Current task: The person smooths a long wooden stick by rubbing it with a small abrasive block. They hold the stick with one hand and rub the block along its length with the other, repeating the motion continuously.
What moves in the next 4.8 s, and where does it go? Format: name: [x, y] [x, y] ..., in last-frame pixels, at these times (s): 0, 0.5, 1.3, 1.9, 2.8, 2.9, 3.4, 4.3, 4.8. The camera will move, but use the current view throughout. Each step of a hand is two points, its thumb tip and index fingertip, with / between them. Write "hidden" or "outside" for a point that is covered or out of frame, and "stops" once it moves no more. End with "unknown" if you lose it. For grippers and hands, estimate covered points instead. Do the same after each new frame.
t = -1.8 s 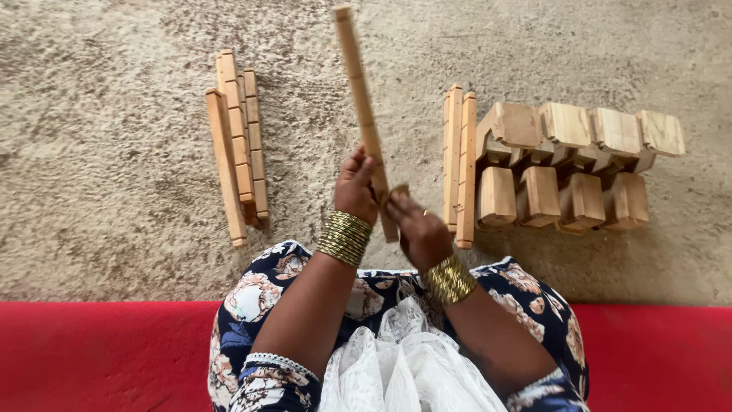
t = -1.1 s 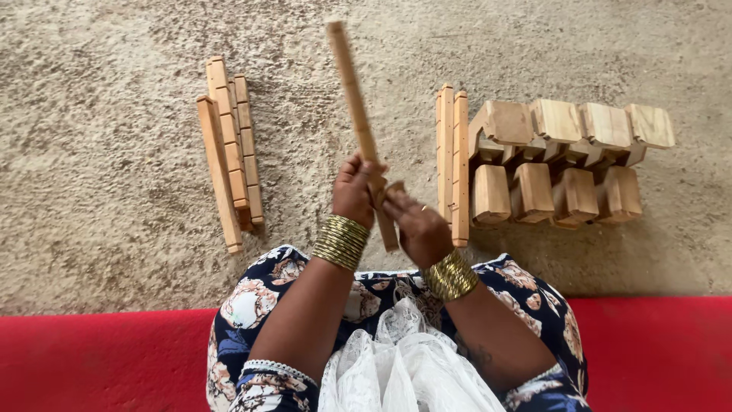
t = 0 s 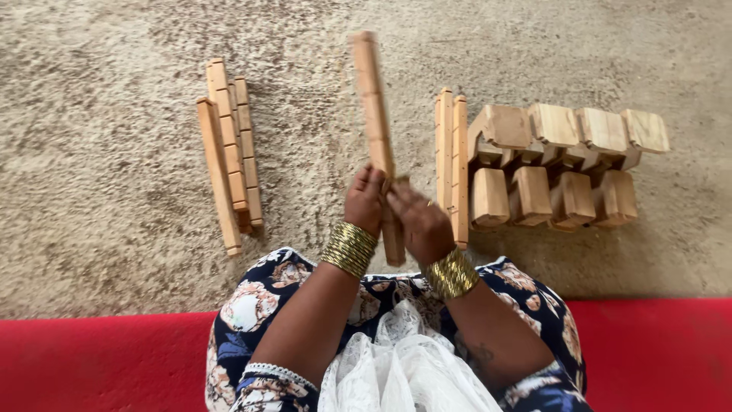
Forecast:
long grooved wooden stick: [380, 151] [343, 138] [368, 150] [372, 154] [392, 163] [399, 167] [388, 154] stops
small reddish-brown abrasive block: [398, 187] [378, 216] [389, 184] [385, 179] [394, 157] [392, 124] [396, 155] [393, 100] [396, 151]
left hand: [378, 168]/[386, 161] [340, 153]/[341, 141] [373, 167]/[382, 168] [364, 158]/[374, 151] [382, 161]/[395, 167] [393, 169]/[406, 169] [379, 162]/[395, 156] [388, 162]/[389, 147] [386, 162]/[386, 142]
right hand: [393, 206]/[391, 195] [385, 231]/[375, 228] [385, 206]/[383, 194] [389, 201]/[382, 190] [391, 166]/[388, 150] [397, 139]/[391, 119] [390, 172]/[382, 160] [405, 120]/[392, 104] [406, 157]/[391, 145]

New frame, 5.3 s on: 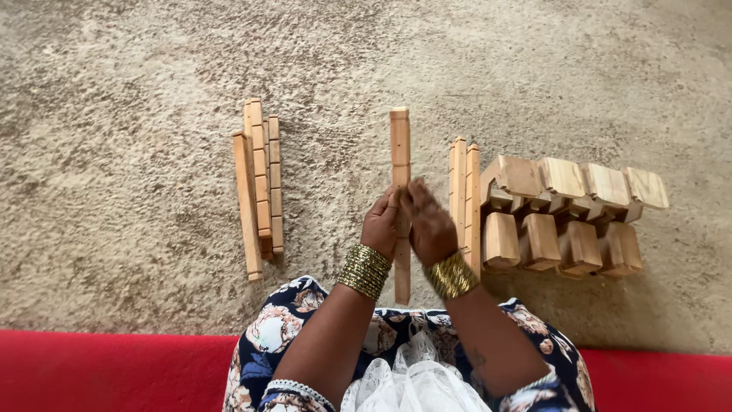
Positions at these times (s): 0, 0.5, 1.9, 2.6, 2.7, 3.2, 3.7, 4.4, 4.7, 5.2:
long grooved wooden stick: [401, 203] [409, 203] [405, 203] [411, 205] [412, 205] [401, 201] [402, 200] [383, 194] [388, 194] [401, 227]
small reddish-brown abrasive block: [408, 192] [420, 135] [412, 133] [424, 159] [426, 140] [409, 198] [408, 198] [391, 196] [378, 146] [393, 180]
left hand: [394, 194]/[404, 184] [402, 196]/[406, 181] [398, 200]/[399, 179] [405, 203]/[407, 182] [404, 204]/[406, 183] [389, 196]/[394, 178] [392, 199]/[392, 179] [378, 189]/[397, 179] [398, 199]/[402, 179] [382, 196]/[400, 184]
right hand: [412, 201]/[403, 189] [431, 159]/[417, 143] [416, 155]/[408, 143] [430, 171]/[419, 160] [427, 163]/[420, 160] [405, 211]/[401, 200] [403, 212]/[398, 198] [393, 209]/[386, 203] [380, 162]/[374, 161] [388, 193]/[384, 187]

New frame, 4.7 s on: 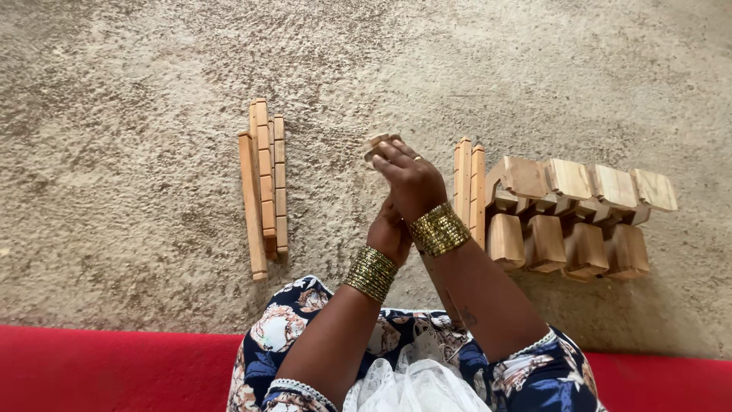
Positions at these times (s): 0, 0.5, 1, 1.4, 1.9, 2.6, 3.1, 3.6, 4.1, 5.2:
long grooved wooden stick: [392, 195] [405, 227] [407, 229] [412, 229] [409, 232] [382, 225] [386, 227] [400, 227] [416, 235] [389, 231]
small reddish-brown abrasive block: [382, 147] [397, 180] [399, 184] [408, 197] [401, 186] [423, 235] [418, 231] [409, 237] [421, 217] [402, 252]
left hand: [402, 199]/[407, 179] [386, 196]/[404, 184] [391, 196]/[405, 176] [390, 198]/[399, 179] [392, 200]/[403, 181] [356, 195]/[362, 186] [360, 196]/[371, 191] [384, 200]/[391, 196] [402, 206]/[415, 199] [365, 202]/[379, 197]
right hand: [385, 162]/[379, 161] [392, 193]/[388, 188] [401, 193]/[394, 191] [412, 205]/[406, 202] [403, 192]/[396, 190] [430, 235]/[424, 220] [425, 244]/[425, 227] [408, 257]/[404, 242] [422, 235]/[414, 213] [408, 265]/[399, 248]

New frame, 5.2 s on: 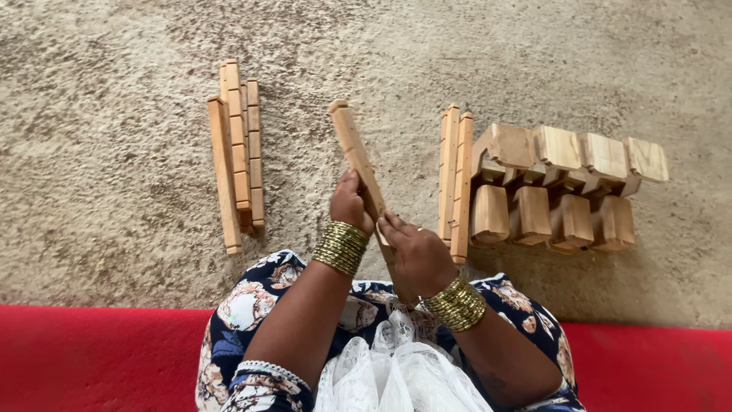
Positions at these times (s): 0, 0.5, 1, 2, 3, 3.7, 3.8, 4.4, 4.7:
long grooved wooden stick: [374, 204] [386, 217] [373, 202] [410, 199] [335, 177] [323, 177] [314, 175] [339, 175] [311, 171]
small reddish-brown abrasive block: [385, 225] [387, 201] [385, 211] [409, 121] [385, 233] [389, 238] [391, 236] [386, 230] [393, 239]
left hand: [349, 173]/[363, 169] [365, 182]/[382, 183] [345, 166]/[366, 164] [398, 165]/[412, 167] [311, 162]/[324, 152] [285, 160]/[300, 148] [279, 159]/[293, 147] [304, 159]/[323, 152] [265, 152]/[279, 137]
right hand: [391, 238]/[383, 222] [395, 215]/[383, 195] [390, 220]/[381, 205] [414, 130]/[407, 118] [386, 241]/[377, 226] [393, 246]/[380, 235] [399, 248]/[384, 237] [383, 243]/[373, 226] [391, 253]/[378, 233]

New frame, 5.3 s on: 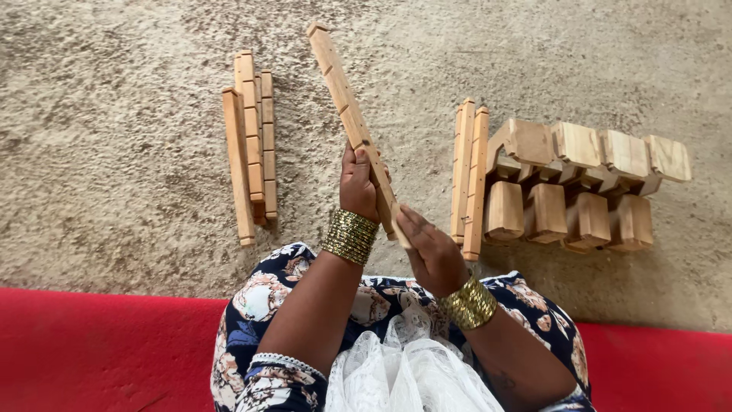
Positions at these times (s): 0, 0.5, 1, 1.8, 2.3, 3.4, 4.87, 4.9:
long grooved wooden stick: [359, 137] [378, 138] [359, 137] [373, 139] [382, 149] [379, 147] [406, 166] [411, 169]
small reddish-brown abrasive block: [400, 224] [407, 216] [395, 235] [405, 225] [404, 231] [403, 229] [413, 218] [417, 213]
left hand: [359, 150]/[361, 135] [379, 159]/[382, 145] [359, 150]/[366, 139] [373, 156]/[379, 143] [381, 165]/[390, 157] [375, 167]/[386, 160] [402, 173]/[416, 174] [407, 177]/[419, 174]
right hand: [403, 237]/[396, 215] [416, 227]/[402, 209] [406, 243]/[391, 231] [417, 233]/[397, 220] [417, 237]/[398, 220] [415, 234]/[396, 218] [418, 223]/[412, 211] [421, 219]/[416, 207]

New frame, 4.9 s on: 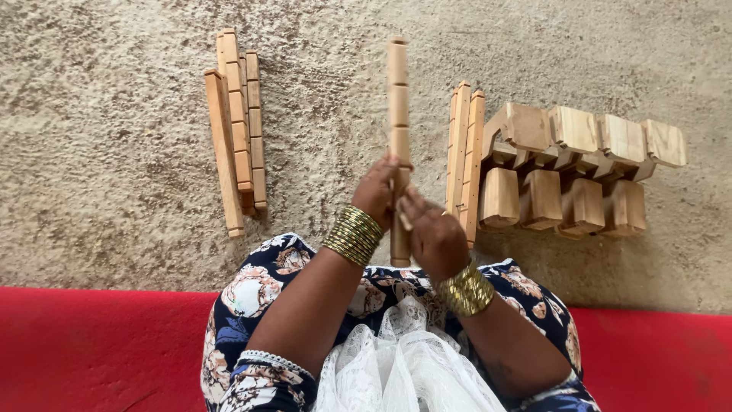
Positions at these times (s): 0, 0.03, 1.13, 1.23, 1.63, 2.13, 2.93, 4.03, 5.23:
long grooved wooden stick: [399, 152] [405, 155] [421, 164] [407, 158] [420, 161] [354, 130] [351, 131] [400, 159] [368, 160]
small reddish-brown abrasive block: [406, 206] [410, 201] [427, 184] [414, 195] [427, 185] [387, 219] [391, 227] [408, 185] [383, 194]
left hand: [395, 160]/[409, 160] [400, 163]/[413, 160] [417, 173]/[433, 172] [404, 166]/[417, 173] [411, 180]/[422, 166] [348, 141]/[365, 140] [345, 139]/[357, 139] [391, 168]/[406, 170] [359, 167]/[371, 168]
right hand: [411, 211]/[406, 199] [414, 206]/[409, 194] [434, 199]/[421, 185] [420, 209]/[408, 200] [425, 200]/[420, 181] [397, 236]/[382, 228] [398, 238]/[382, 233] [411, 197]/[402, 181] [387, 215]/[375, 201]

